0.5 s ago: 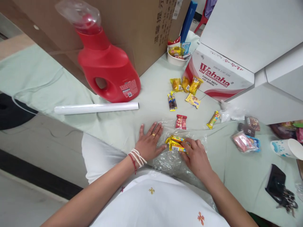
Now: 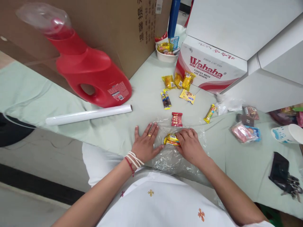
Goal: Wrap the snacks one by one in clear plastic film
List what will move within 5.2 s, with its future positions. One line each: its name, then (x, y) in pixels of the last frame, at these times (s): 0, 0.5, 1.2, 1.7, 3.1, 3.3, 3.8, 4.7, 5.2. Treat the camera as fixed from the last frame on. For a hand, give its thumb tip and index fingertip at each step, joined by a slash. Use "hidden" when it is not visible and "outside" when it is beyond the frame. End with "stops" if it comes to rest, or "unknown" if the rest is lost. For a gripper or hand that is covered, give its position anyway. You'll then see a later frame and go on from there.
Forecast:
bunch of yellow snack bars: (172, 139) (172, 142) (178, 141) (178, 141) (176, 139) (174, 139) (177, 133) (180, 137) (181, 129)
clear plastic film sheet: (178, 150) (176, 148) (176, 146) (178, 138) (178, 139) (176, 139) (181, 135) (182, 138) (182, 130)
left hand: (163, 145)/(160, 127) (156, 143)/(160, 131) (151, 157)/(155, 160) (136, 132)/(138, 129) (171, 143)/(166, 138) (166, 143)/(164, 140) (169, 141)/(174, 139) (171, 141)/(169, 133) (174, 138)/(173, 136)
right hand: (176, 145)/(173, 135) (176, 152)/(173, 136) (201, 160)/(197, 161) (196, 129)/(194, 129) (187, 148)/(177, 146) (184, 149)/(176, 138) (178, 145)/(170, 136) (194, 136)/(193, 138) (184, 138)/(179, 135)

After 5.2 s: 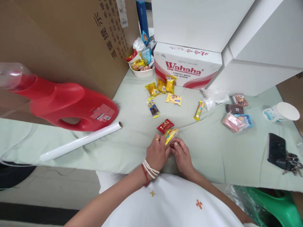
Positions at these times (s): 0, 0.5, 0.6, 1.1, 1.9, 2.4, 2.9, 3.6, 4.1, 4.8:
bunch of yellow snack bars: (170, 136) (177, 135) (173, 139) (223, 120) (230, 99) stops
clear plastic film sheet: (171, 136) (177, 135) (173, 139) (223, 120) (230, 99) stops
clear plastic film sheet: hidden hidden hidden hidden (207, 103) (207, 103) (207, 134) (183, 143) (180, 135) (175, 131)
left hand: (167, 144)/(166, 143) (171, 142)/(168, 134) (174, 143)/(172, 139) (161, 144)/(158, 137) (135, 153)/(136, 149) (133, 156)/(133, 152) (155, 149)/(156, 149) (173, 140)/(175, 141) (167, 139)/(168, 140) (163, 137)/(161, 138)
right hand: (175, 143)/(171, 141) (181, 138)/(178, 134) (179, 140)/(175, 137) (223, 122)/(225, 116) (232, 99)/(233, 100) (212, 105)/(211, 104) (203, 135)/(205, 134) (197, 128)/(188, 132) (184, 133)/(185, 133) (187, 134)/(188, 132)

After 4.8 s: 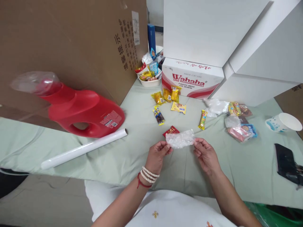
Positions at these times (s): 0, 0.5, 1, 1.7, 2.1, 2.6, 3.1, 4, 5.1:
clear plastic film sheet: (180, 139) (185, 142) (180, 139) (181, 140) (181, 145) (186, 141) (180, 145) (177, 151) (174, 149)
left hand: (170, 145)/(167, 146) (176, 139)/(175, 142) (171, 134)/(169, 141) (178, 148)/(172, 145) (164, 139)/(157, 138) (174, 142)/(177, 144) (170, 135)/(170, 142) (164, 136)/(164, 143) (164, 142)/(163, 146)
right hand: (195, 142)/(195, 140) (199, 139)/(199, 138) (193, 138)/(194, 137) (189, 137)/(189, 137) (187, 141)/(189, 143) (186, 141)/(189, 143) (195, 145)/(198, 147) (193, 144)/(196, 146) (178, 153)/(181, 160)

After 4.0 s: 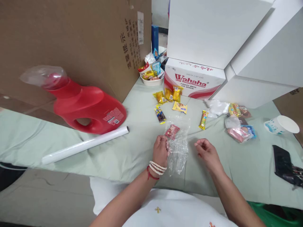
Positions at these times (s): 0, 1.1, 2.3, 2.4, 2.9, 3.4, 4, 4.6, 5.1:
clear plastic film sheet: (178, 150) (175, 148) (174, 150) (175, 152) (173, 159) (181, 165) (184, 161) (183, 147) (183, 147)
left hand: (166, 134)/(166, 142) (166, 140)/(164, 144) (156, 137)/(155, 144) (156, 139)/(155, 145) (160, 146)/(160, 153) (165, 152)/(163, 158) (174, 148)/(171, 148) (148, 144)/(146, 149) (172, 153)/(166, 158)
right hand: (194, 143)/(197, 145) (180, 151)/(182, 158) (190, 156)/(194, 160) (195, 160)/(198, 164) (183, 144)/(182, 147) (193, 145)/(191, 152) (198, 142)/(196, 148) (213, 139)/(213, 136) (185, 154)/(186, 157)

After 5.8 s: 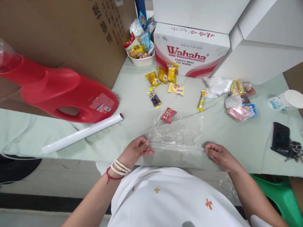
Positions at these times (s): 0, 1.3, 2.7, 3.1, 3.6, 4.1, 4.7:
clear plastic film sheet: (178, 136) (188, 139) (181, 140) (183, 141) (184, 141) (181, 141) (182, 143)
yellow snack bar: (202, 101) (202, 101) (180, 130) (173, 131) (174, 131) (174, 130) (175, 136)
dark snack bar with yellow ends: (154, 98) (154, 98) (183, 135) (176, 143) (177, 144) (177, 136) (178, 141)
left hand: (153, 142)/(147, 146) (171, 163)/(167, 135) (170, 150)/(164, 132) (169, 150)/(164, 132) (169, 150)/(163, 132) (169, 151)/(163, 132) (162, 147)/(162, 132)
right hand: (204, 150)/(207, 153) (212, 118)/(214, 123) (191, 139)/(184, 134) (179, 146)/(176, 130) (179, 144)/(174, 133) (176, 141)/(175, 128) (179, 144)/(176, 131)

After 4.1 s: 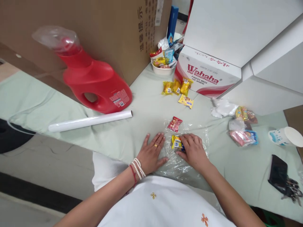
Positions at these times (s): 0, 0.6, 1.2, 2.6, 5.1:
clear plastic film sheet: (182, 151) (183, 154) (181, 152) (183, 145) (256, 148)
yellow snack bar: (177, 139) (177, 145) (183, 143) (184, 141) (258, 147)
dark snack bar with yellow ends: (178, 145) (178, 151) (183, 149) (182, 146) (253, 150)
left hand: (168, 158)/(166, 138) (163, 153)/(166, 138) (153, 171)/(161, 170) (161, 141)/(170, 137) (146, 145)/(145, 142)
right hand: (177, 151)/(179, 137) (180, 154)/(179, 140) (200, 174)/(194, 173) (187, 154)/(176, 150) (274, 149)/(273, 147)

